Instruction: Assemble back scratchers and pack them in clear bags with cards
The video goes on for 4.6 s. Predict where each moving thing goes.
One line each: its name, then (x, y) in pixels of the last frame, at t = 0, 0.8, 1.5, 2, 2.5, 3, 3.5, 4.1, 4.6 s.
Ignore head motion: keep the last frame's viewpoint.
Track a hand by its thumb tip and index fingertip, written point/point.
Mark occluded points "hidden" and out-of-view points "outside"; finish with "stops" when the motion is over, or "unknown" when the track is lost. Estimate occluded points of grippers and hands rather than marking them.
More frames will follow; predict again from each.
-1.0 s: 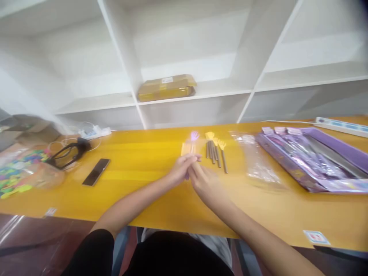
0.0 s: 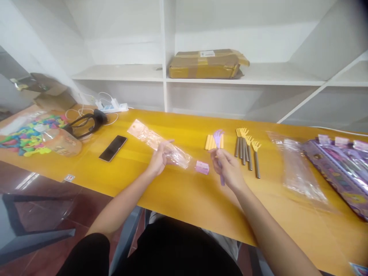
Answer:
purple back scratcher: (220, 158) (214, 164) (208, 165) (208, 166) (208, 167) (202, 170) (190, 159) (181, 154) (175, 156)
clear plastic bag: (160, 144) (174, 157) (171, 154) (170, 153) (173, 155) (178, 158) (172, 151) (164, 147) (171, 152)
left hand: (164, 141)/(173, 140) (186, 159)/(180, 160) (181, 153)/(179, 158) (180, 154)/(179, 157) (185, 158)/(184, 160) (191, 164)/(190, 165) (180, 152)/(180, 155) (182, 153)/(181, 156) (191, 163)/(191, 166)
right hand: (216, 150)/(210, 154) (208, 161)/(201, 164) (204, 164)/(202, 165) (203, 165)/(201, 164) (202, 166)/(199, 165) (196, 168)/(199, 159) (202, 165)/(198, 168) (206, 163)/(204, 163) (198, 167)/(202, 167)

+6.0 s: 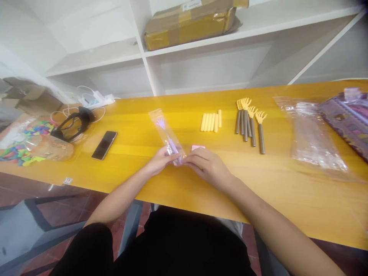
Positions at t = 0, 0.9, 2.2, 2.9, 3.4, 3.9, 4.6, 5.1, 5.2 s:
purple back scratcher: (168, 139) (175, 140) (175, 145) (176, 148) (174, 146) (173, 160) (179, 178) (181, 199) (183, 200)
clear plastic bag: (167, 136) (173, 135) (172, 139) (173, 141) (171, 141) (171, 155) (179, 177) (181, 198) (184, 200)
left hand: (181, 154)/(180, 149) (189, 171)/(191, 158) (187, 174)/(189, 164) (183, 172)/(187, 163) (182, 169)/(188, 157) (165, 141)/(166, 136) (171, 142)/(169, 143) (184, 153)/(177, 160) (183, 153)/(177, 161)
right hand: (187, 163)/(182, 163) (184, 164)/(184, 160) (183, 167)/(181, 176) (185, 165)/(182, 178) (188, 162)/(187, 174) (186, 181)/(191, 188) (184, 172)/(188, 177) (186, 157)/(185, 157) (184, 161)/(185, 158)

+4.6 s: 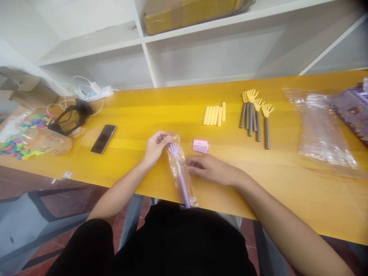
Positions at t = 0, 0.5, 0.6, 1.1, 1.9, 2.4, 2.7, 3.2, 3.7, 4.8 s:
purple back scratcher: (180, 173) (181, 194) (184, 195) (183, 200) (182, 198) (181, 199) (181, 199) (181, 201) (180, 200) (186, 193)
clear plastic bag: (180, 172) (182, 193) (184, 195) (184, 199) (182, 197) (181, 198) (181, 198) (181, 200) (180, 200) (186, 196)
pink header card: (200, 145) (200, 145) (200, 145) (200, 145) (200, 142) (189, 138) (182, 144) (180, 152) (178, 156) (187, 150)
left hand: (171, 136)/(169, 137) (185, 148)/(178, 155) (184, 148)/(178, 156) (188, 149)/(186, 153) (184, 143)/(183, 145) (185, 144)/(182, 143) (184, 145)/(182, 143) (184, 145)/(181, 142) (184, 144)/(181, 142) (192, 160)/(195, 152)
right hand: (185, 167)/(188, 172) (187, 152)/(186, 152) (185, 156)/(186, 152) (195, 143)/(193, 147) (203, 138)/(209, 142) (198, 139)/(202, 139) (191, 145)/(194, 145) (189, 149)/(186, 149) (189, 155)/(182, 153) (197, 153)/(195, 154)

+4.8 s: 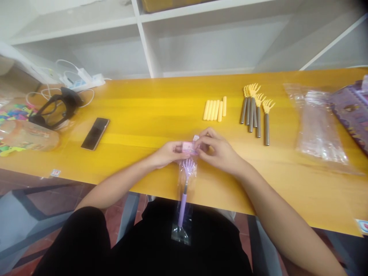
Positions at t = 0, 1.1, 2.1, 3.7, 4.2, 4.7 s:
purple back scratcher: (185, 192) (187, 199) (191, 192) hidden hidden hidden
left hand: (193, 157)/(194, 149) (195, 157)/(191, 154) (199, 185)/(196, 181) (186, 144)/(189, 147) (187, 146)/(189, 151) (186, 148)/(187, 151)
right hand: (197, 150)/(195, 150) (191, 156)/(188, 146) (200, 150)/(194, 137) unknown

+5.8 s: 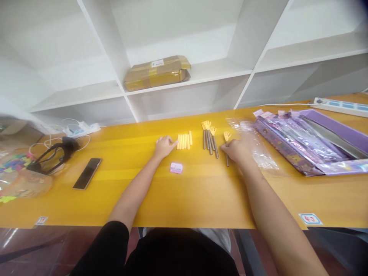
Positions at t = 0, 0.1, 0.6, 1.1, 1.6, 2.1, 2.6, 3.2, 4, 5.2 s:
metal back scratcher with yellow claw: (227, 150) (228, 149) (227, 149) (232, 141) (190, 153) (181, 158) (180, 158) (178, 159) (190, 164) (185, 172)
yellow handle sleeve: (178, 142) (178, 142) (171, 140) (159, 139) (165, 160) (166, 164) (167, 165) (167, 165) (167, 166) (172, 175)
left hand: (178, 142)/(172, 144) (178, 144)/(172, 144) (169, 143)/(169, 140) (156, 143)/(159, 142) (165, 162)/(167, 163) (167, 166)/(170, 166) (167, 167)/(170, 168) (167, 167)/(170, 164) (167, 168)/(172, 167) (173, 178)/(177, 173)
right hand: (222, 146)/(227, 149) (223, 146)/(228, 150) (225, 144)/(229, 150) (236, 134)/(239, 140) (202, 145)/(203, 151) (196, 151)/(198, 155) (195, 151)/(197, 156) (195, 152)/(194, 157) (207, 143)/(205, 147) (191, 156)/(191, 158)

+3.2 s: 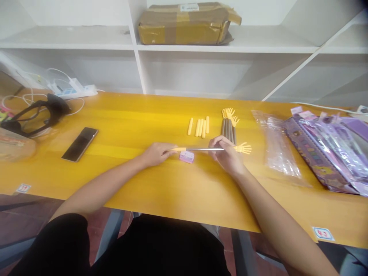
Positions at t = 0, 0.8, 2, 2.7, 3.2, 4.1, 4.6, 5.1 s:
metal back scratcher with yellow claw: (217, 149) (210, 155) (203, 165) (196, 143) (191, 152) (226, 181) (224, 184) (222, 180)
yellow handle sleeve: (177, 150) (177, 151) (183, 163) (175, 147) (158, 153) (116, 170) (121, 169) (127, 169)
left hand: (175, 151)/(178, 149) (176, 154)/(180, 152) (182, 166)/(186, 161) (174, 149)/(176, 147) (177, 155)/(179, 153) (120, 170)/(127, 164) (119, 170)/(125, 166) (129, 172)/(137, 170)
right hand: (220, 141)/(213, 147) (238, 132)/(229, 136) (212, 145)/(210, 148) (212, 149)/(212, 135) (205, 152)/(200, 149) unknown

